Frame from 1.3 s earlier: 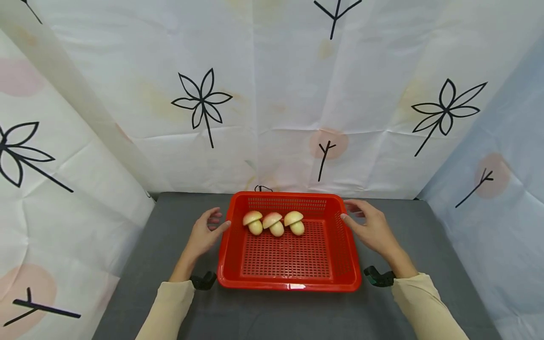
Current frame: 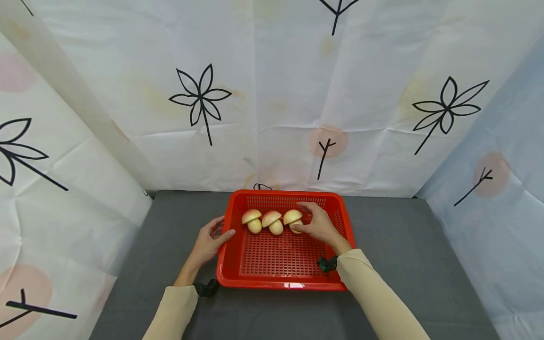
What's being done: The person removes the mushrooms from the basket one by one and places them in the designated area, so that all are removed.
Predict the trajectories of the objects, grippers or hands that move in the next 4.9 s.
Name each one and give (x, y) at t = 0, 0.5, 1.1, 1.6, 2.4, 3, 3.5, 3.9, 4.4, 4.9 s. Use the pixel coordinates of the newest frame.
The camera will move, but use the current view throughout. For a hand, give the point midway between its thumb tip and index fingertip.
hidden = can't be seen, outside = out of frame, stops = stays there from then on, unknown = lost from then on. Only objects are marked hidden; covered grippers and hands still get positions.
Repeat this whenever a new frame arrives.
toy mushroom with pinkish-yellow cap: (293, 220) (294, 221) (297, 223) (299, 219) (312, 212) (341, 210) (359, 211) (372, 215) (375, 224) (369, 229)
right hand: (293, 216) (290, 222) (293, 225) (293, 220) (307, 214) (336, 211) (355, 212) (369, 216) (373, 224) (368, 229)

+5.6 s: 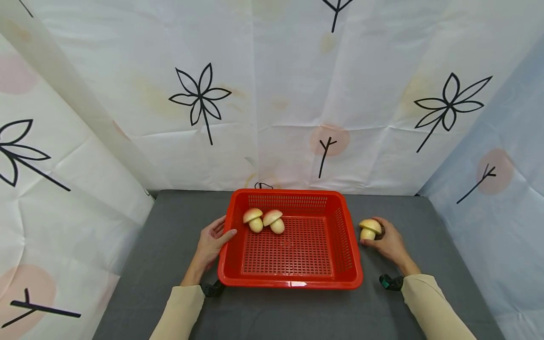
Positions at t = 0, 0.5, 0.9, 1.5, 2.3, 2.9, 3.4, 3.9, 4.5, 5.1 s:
right hand: (368, 230) (367, 230) (368, 229) (369, 228) (364, 215) (338, 206) (312, 206) (290, 208) (271, 216) (267, 227)

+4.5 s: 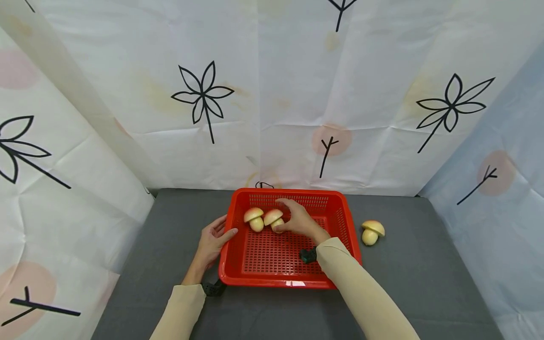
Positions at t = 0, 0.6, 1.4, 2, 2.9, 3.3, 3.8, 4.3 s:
toy mushroom with pinkish-yellow cap: (275, 220) (273, 224) (279, 222) (289, 215) (321, 209) (343, 208) (366, 208) (383, 210)
right hand: (272, 215) (268, 227) (274, 223) (285, 216) (316, 210) (339, 208) (364, 209) (381, 210)

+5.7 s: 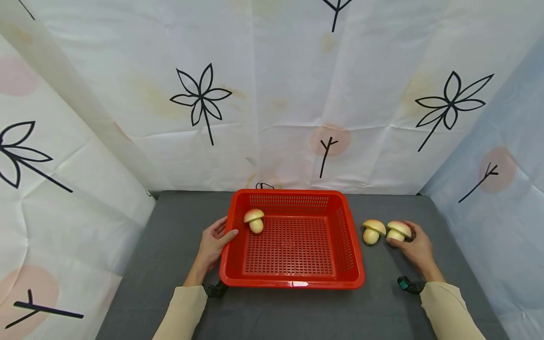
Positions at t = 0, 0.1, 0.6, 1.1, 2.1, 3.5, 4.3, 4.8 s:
right hand: (398, 231) (398, 231) (399, 232) (398, 232) (397, 235) (398, 222) (362, 215) (330, 218)

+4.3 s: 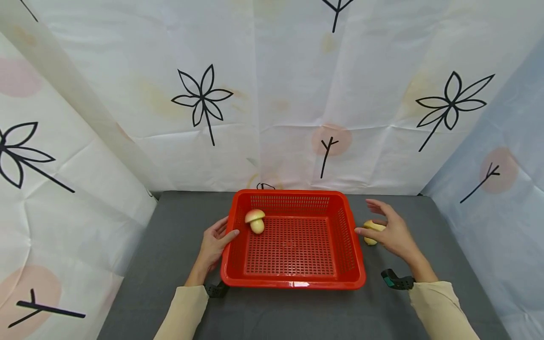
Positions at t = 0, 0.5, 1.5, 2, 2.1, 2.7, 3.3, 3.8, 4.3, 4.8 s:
right hand: (363, 216) (331, 218) (292, 219) (278, 218) (275, 218) (259, 218) (252, 220) (251, 226) stops

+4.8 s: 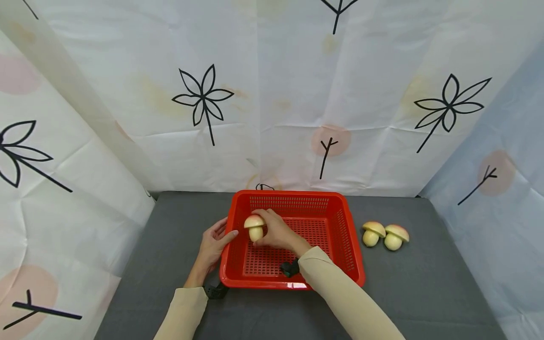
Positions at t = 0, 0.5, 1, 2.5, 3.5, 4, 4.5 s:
toy mushroom with pinkish-yellow cap: (255, 228) (263, 223) (273, 221) (317, 216) (341, 214) (357, 217) (376, 220)
right hand: (250, 230) (258, 226) (268, 223) (313, 218) (337, 216) (353, 218) (373, 221)

